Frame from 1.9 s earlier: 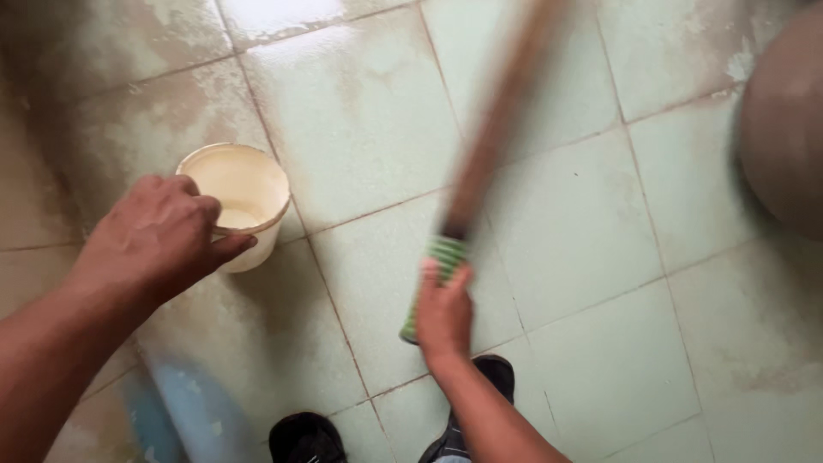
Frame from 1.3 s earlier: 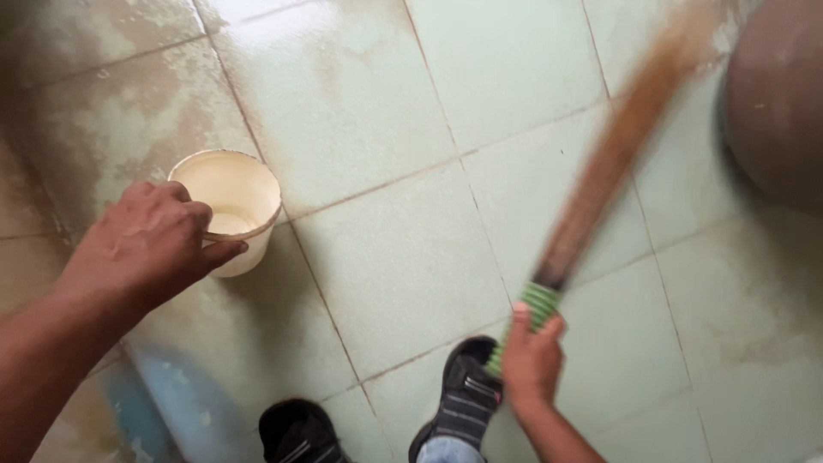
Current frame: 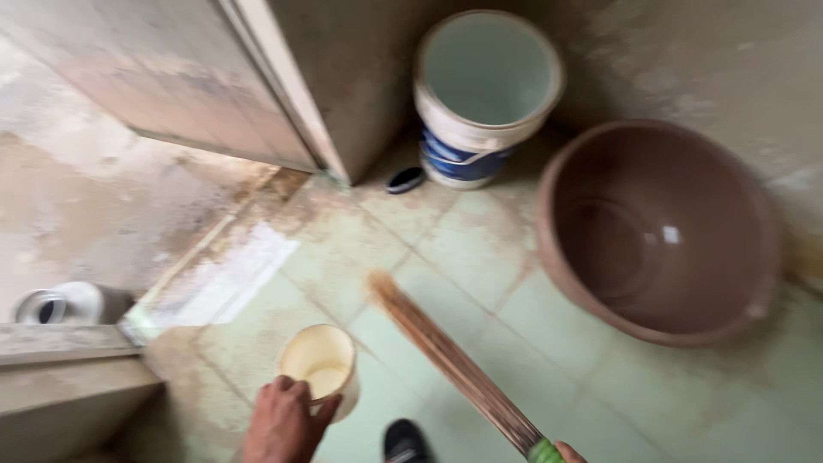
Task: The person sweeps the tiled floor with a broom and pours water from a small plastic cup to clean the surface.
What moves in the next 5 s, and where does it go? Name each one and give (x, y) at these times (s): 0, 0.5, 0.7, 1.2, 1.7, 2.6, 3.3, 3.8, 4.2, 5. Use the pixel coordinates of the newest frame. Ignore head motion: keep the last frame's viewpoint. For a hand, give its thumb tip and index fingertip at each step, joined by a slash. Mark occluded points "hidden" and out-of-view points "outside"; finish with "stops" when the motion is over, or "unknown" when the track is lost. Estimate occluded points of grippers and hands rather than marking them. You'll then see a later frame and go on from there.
stick broom with green handle: (476, 388) (375, 370) (353, 337) (344, 301) (394, 317) (490, 361) (608, 204) (684, 236) (716, 221) (820, 182)
small cream plastic cup: (321, 368) (241, 357) (239, 352) (231, 355) (242, 355) (252, 384) (338, 91) (297, 104) (355, 56) (400, 44)
left hand: (331, 401)/(304, 407) (261, 378)/(237, 385) (259, 373)/(232, 382) (246, 374)/(221, 386) (263, 371)/(239, 384) (267, 406)/(238, 424) (347, 129)/(311, 120) (308, 130)/(277, 118) (360, 81)/(325, 67) (405, 64)/(375, 43)
right hand: (510, 425)/(532, 409) (415, 398)/(407, 366) (394, 371)/(403, 344) (392, 360)/(405, 331) (449, 361)/(461, 331) (532, 433)/(545, 417) (675, 273)/(634, 291) (770, 284)/(692, 288) (817, 275)/(722, 280) outside/(815, 249)

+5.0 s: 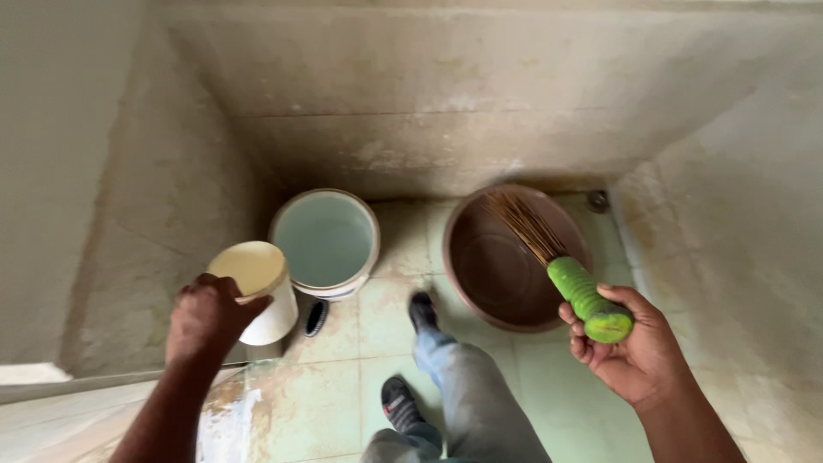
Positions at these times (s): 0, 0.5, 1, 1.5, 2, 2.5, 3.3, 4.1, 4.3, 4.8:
stick broom with green handle: (550, 257) (557, 245) (537, 226) (540, 244) (517, 252) (486, 281) (432, 367) (433, 357) (426, 370) (407, 382)
small cream plastic cup: (255, 286) (268, 262) (283, 257) (299, 247) (300, 286) (279, 364) (295, 438) (297, 457) outside outside
left hand: (268, 300)/(235, 295) (281, 274)/(252, 271) (298, 273)/(263, 258) (312, 265)/(277, 253) (313, 309)/(282, 293) (295, 390)/(262, 389) (301, 445)/(297, 442) outside outside outside
right hand: (606, 288)/(571, 293) (610, 275)/(577, 278) (592, 255)/(558, 260) (585, 272)/(555, 276) (556, 273)/(533, 276) (512, 334)/(498, 329) (443, 419)/(446, 424) (452, 394)/(466, 395) (444, 400)/(460, 410) (431, 417)/(453, 426)

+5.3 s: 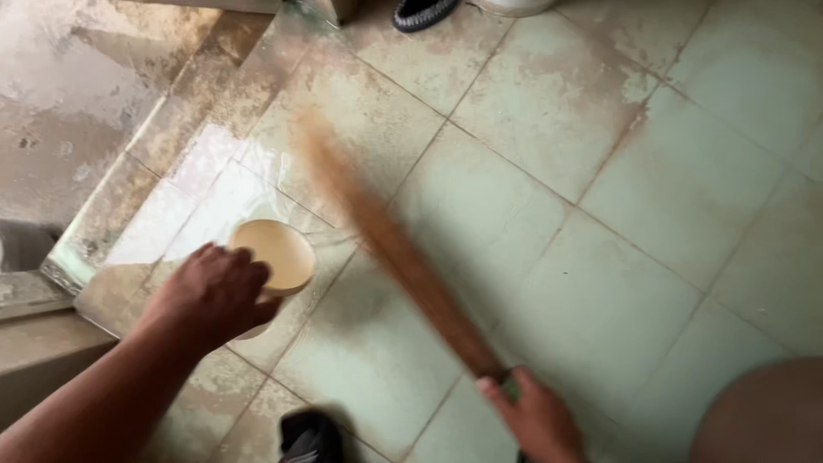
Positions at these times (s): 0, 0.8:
stick broom with green handle: (424, 286) (437, 310)
small cream plastic cup: (267, 268) (324, 245)
left hand: (265, 311)/(255, 294) (318, 279)/(302, 265)
right hand: (485, 383)/(512, 392) (513, 367)/(550, 371)

